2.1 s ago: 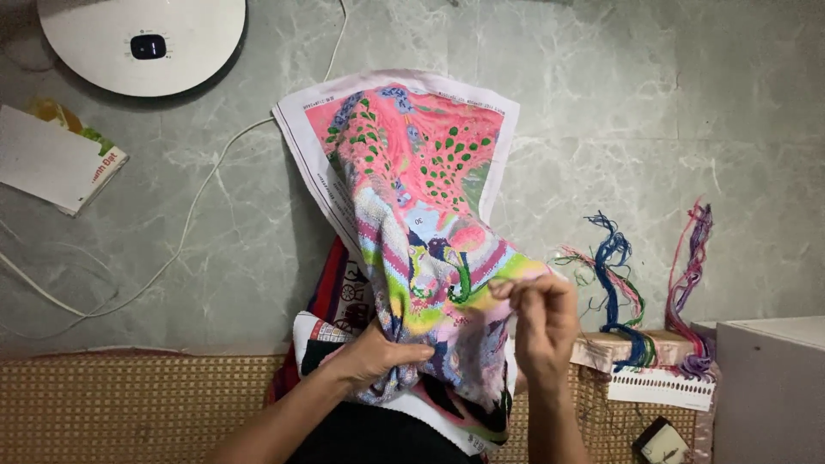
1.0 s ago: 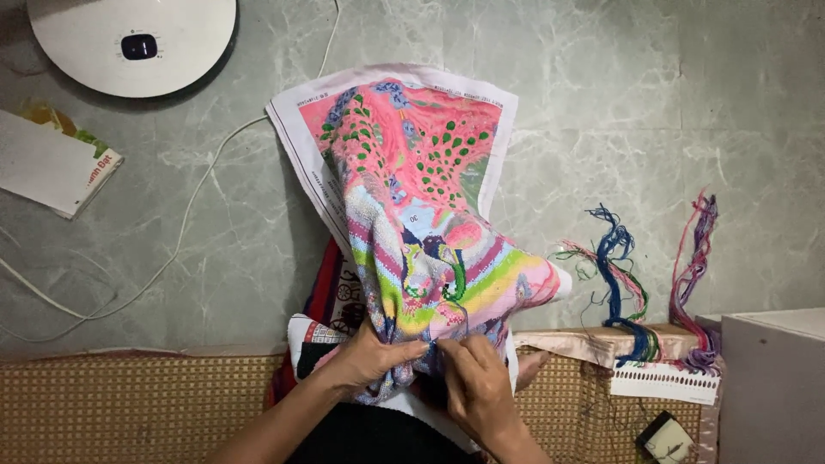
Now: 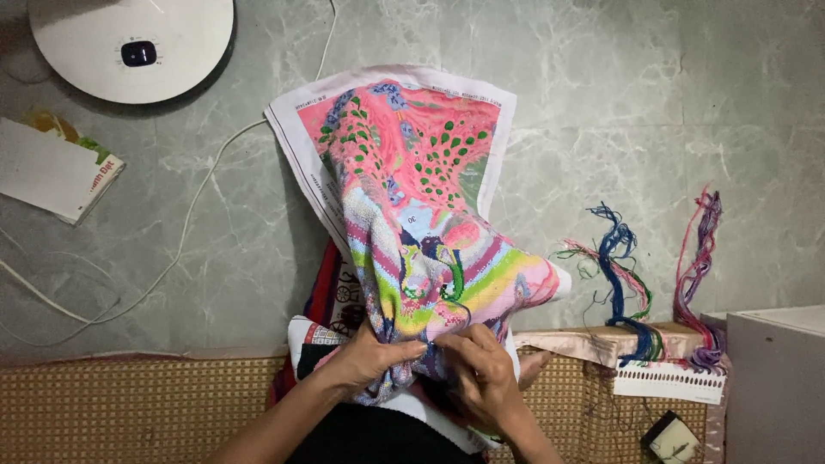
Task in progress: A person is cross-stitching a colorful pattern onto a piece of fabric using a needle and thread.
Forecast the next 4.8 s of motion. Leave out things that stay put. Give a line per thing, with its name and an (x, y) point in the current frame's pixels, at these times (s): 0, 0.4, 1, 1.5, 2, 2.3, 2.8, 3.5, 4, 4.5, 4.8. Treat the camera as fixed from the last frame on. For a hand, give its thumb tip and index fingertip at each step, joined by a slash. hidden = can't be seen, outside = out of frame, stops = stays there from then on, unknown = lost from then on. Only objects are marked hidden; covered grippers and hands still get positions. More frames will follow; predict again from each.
needle with dark blue thread: (438, 338) (438, 335) (437, 332) (438, 333) (439, 334) (439, 333) (437, 333) (440, 334) (430, 336) (448, 380) (457, 400)
left hand: (419, 350)/(426, 314) (420, 345)/(421, 323) (419, 344)/(416, 322) (418, 346)/(419, 318) (421, 347)/(428, 316) (420, 347)/(428, 308) (418, 348)/(425, 313) (418, 348)/(427, 316) (425, 366)/(438, 323) stops
right hand: (452, 358)/(436, 339) (445, 353)/(437, 334) (446, 345)/(438, 328) (448, 351)/(436, 335) (449, 349)/(437, 338) (453, 355)/(437, 338) (445, 348)/(435, 337) (444, 347)/(439, 338) (425, 360)/(426, 335) unknown

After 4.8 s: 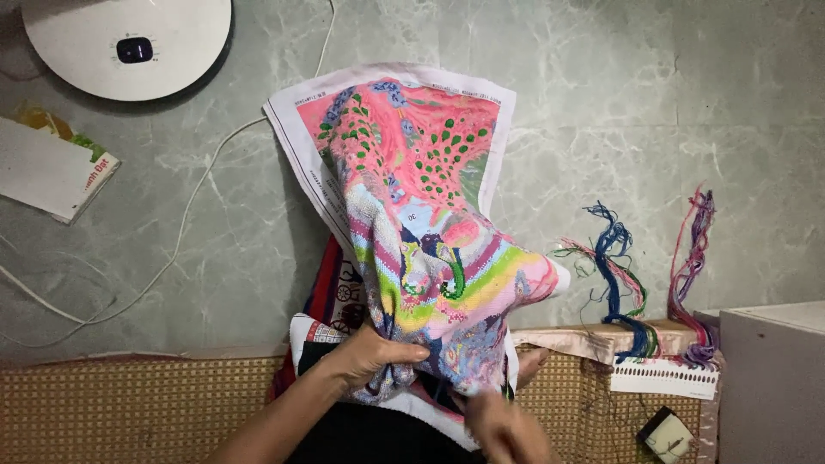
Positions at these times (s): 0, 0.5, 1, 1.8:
needle with dark blue thread: (454, 397) (436, 342) (429, 337) (525, 355)
left hand: (421, 358)/(431, 321) (420, 354)/(426, 315) (419, 349)/(415, 322) (416, 337)/(426, 308)
right hand: (478, 427)/(473, 426) (443, 354)/(437, 337) (439, 345)/(432, 328) (547, 357)/(546, 346)

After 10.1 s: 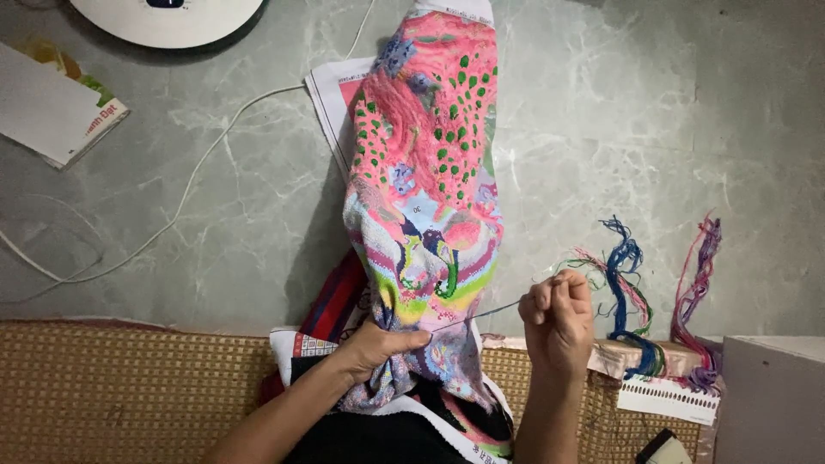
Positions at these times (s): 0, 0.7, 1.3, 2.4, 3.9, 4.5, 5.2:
needle with dark blue thread: (496, 311) (510, 304) (446, 328) (443, 328) (453, 356) (494, 393) (466, 389)
left hand: (423, 345)/(429, 323) (424, 346)/(430, 323) (421, 351)/(431, 322) (422, 342)/(430, 324) (428, 358)/(438, 328) stops
right hand: (562, 286)/(563, 280) (594, 272)/(593, 271) (457, 346)/(452, 337) (443, 349)/(439, 334) (458, 371)/(461, 372) (535, 419)/(533, 423) (467, 436)/(466, 438)

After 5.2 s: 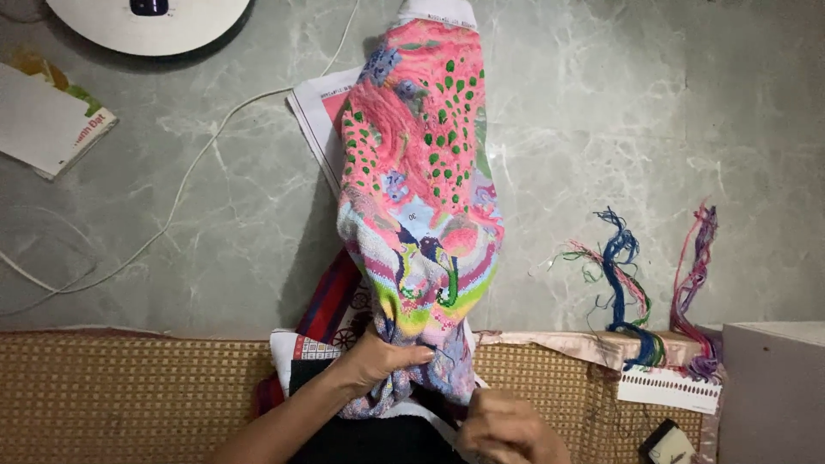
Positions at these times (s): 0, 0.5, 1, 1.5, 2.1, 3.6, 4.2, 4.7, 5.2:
needle with dark blue thread: (464, 389) (443, 347) (442, 347) (440, 347) (439, 346) (467, 333) (458, 329) (454, 331) (446, 333)
right hand: (466, 436)/(465, 438) (450, 364)/(444, 347) (451, 366)/(444, 350) (449, 362)/(443, 348) (444, 356)/(439, 348) (494, 314)/(493, 314) (464, 353)/(456, 342) (460, 363)/(450, 348) (450, 361)/(443, 344)

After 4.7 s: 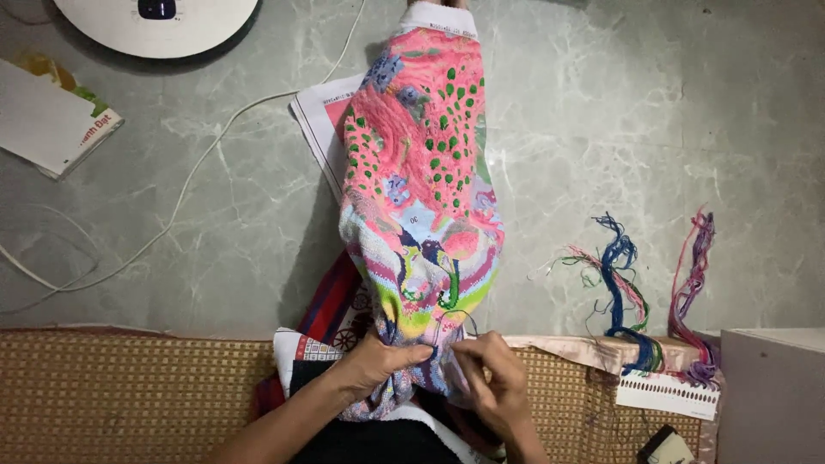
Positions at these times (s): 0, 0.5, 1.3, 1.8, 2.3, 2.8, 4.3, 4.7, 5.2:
right hand: (459, 363)/(450, 348) (450, 362)/(443, 345) (450, 368)/(442, 349) (451, 363)/(444, 348) (444, 358)/(439, 342) (457, 362)/(452, 352) stops

